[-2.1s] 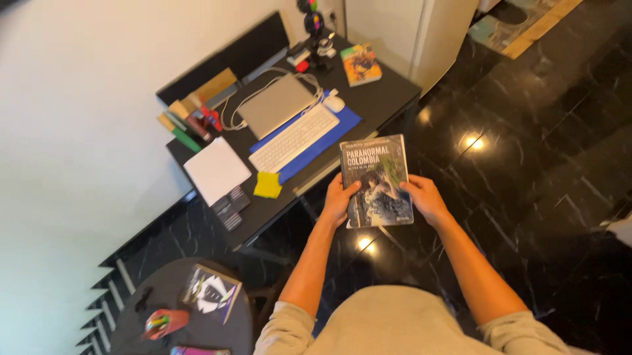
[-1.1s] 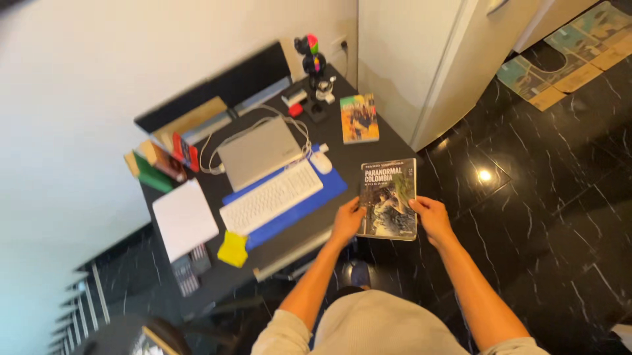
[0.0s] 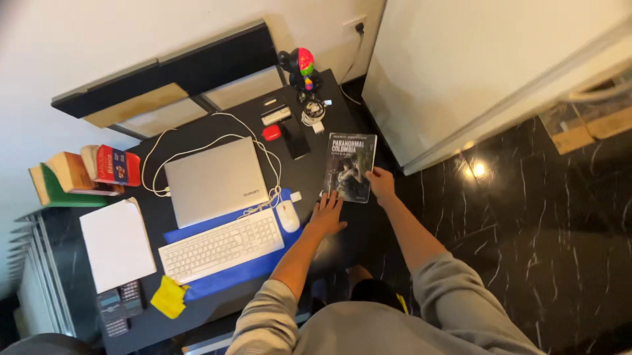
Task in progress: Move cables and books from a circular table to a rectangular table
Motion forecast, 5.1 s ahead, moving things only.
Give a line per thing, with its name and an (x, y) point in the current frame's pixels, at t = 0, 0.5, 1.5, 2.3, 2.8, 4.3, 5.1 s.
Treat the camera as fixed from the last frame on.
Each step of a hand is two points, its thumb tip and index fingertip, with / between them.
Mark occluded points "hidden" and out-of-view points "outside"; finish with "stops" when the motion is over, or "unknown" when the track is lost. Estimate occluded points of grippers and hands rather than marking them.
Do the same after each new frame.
left hand: (348, 224)/(342, 197) (345, 217)/(340, 192) (283, 304)/(273, 286) outside outside outside outside
right hand: (364, 171)/(369, 168) (355, 202)/(351, 185) (313, 251)/(307, 236) outside outside outside outside

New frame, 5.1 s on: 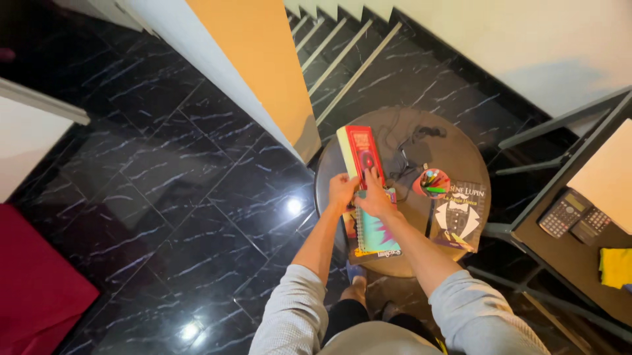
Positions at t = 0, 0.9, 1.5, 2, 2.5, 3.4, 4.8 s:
thick red book: (361, 156) (424, 121) outside outside outside outside outside
left hand: (360, 178)/(355, 177) (418, 185)/(406, 161) (607, 252)/outside outside outside outside outside
right hand: (352, 199)/(365, 169) (427, 177)/(440, 153) outside outside outside outside outside

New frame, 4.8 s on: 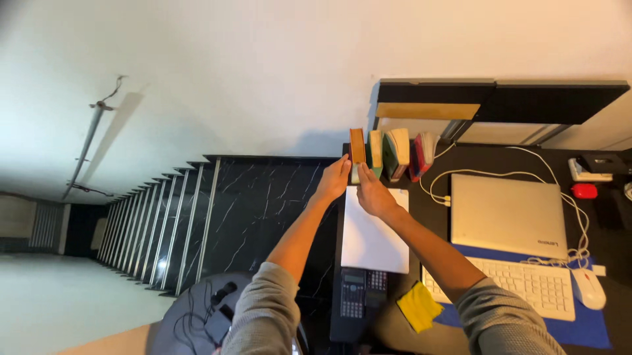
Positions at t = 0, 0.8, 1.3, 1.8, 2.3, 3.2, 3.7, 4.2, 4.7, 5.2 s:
thick red book: (357, 153) (352, 165) stops
Arsène Lupin book: outside outside outside outside (289, 354) (336, 294) (356, 347) outside outside outside
yellow cloth: (420, 306) (420, 306) (420, 306) (420, 306) (420, 306) (411, 309) (375, 332) outside outside outside
left hand: (348, 159)/(346, 153) outside outside outside outside (312, 304)/(317, 296) outside/(337, 354) outside outside outside
right hand: (357, 188)/(358, 165) outside outside outside outside (400, 319)/(403, 307) (370, 346)/(380, 337) outside outside outside

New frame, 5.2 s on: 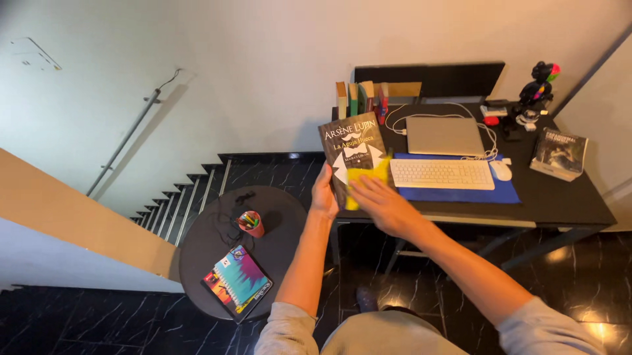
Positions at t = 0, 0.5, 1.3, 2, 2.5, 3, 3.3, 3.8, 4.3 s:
Arsène Lupin book: (355, 160) (360, 155) (346, 147) (362, 162) (447, 206) (569, 237) outside outside (608, 169)
left hand: (330, 161)/(338, 150) (335, 153)/(340, 144) (327, 152)/(329, 151) (341, 164)/(342, 161) (422, 197)/(423, 191) (548, 232)/(538, 212) (624, 249)/(603, 225) (602, 223)/(598, 207) (586, 196)/(585, 184)
right hand: (363, 205)/(350, 192) (366, 196)/(353, 186) (371, 192)/(372, 187) (382, 153)/(374, 163) (462, 221)/(466, 217) (574, 259)/(578, 255) outside outside (614, 185)/(611, 187)

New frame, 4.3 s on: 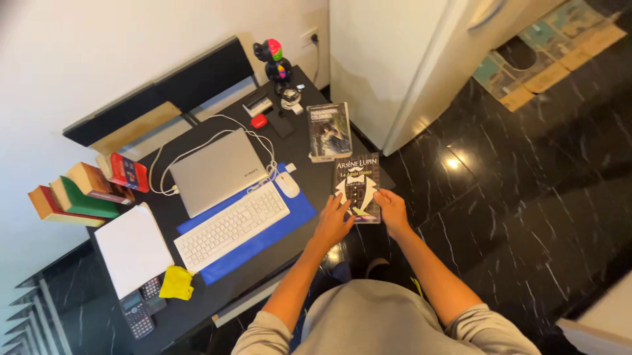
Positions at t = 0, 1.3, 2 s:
Arsène Lupin book: (355, 187) (331, 115) (334, 124)
left hand: (354, 218)/(350, 200) (339, 159)/(328, 148) (331, 165)/(322, 161)
right hand: (371, 192)/(372, 189) (346, 159)/(340, 138) (339, 153)/(336, 149)

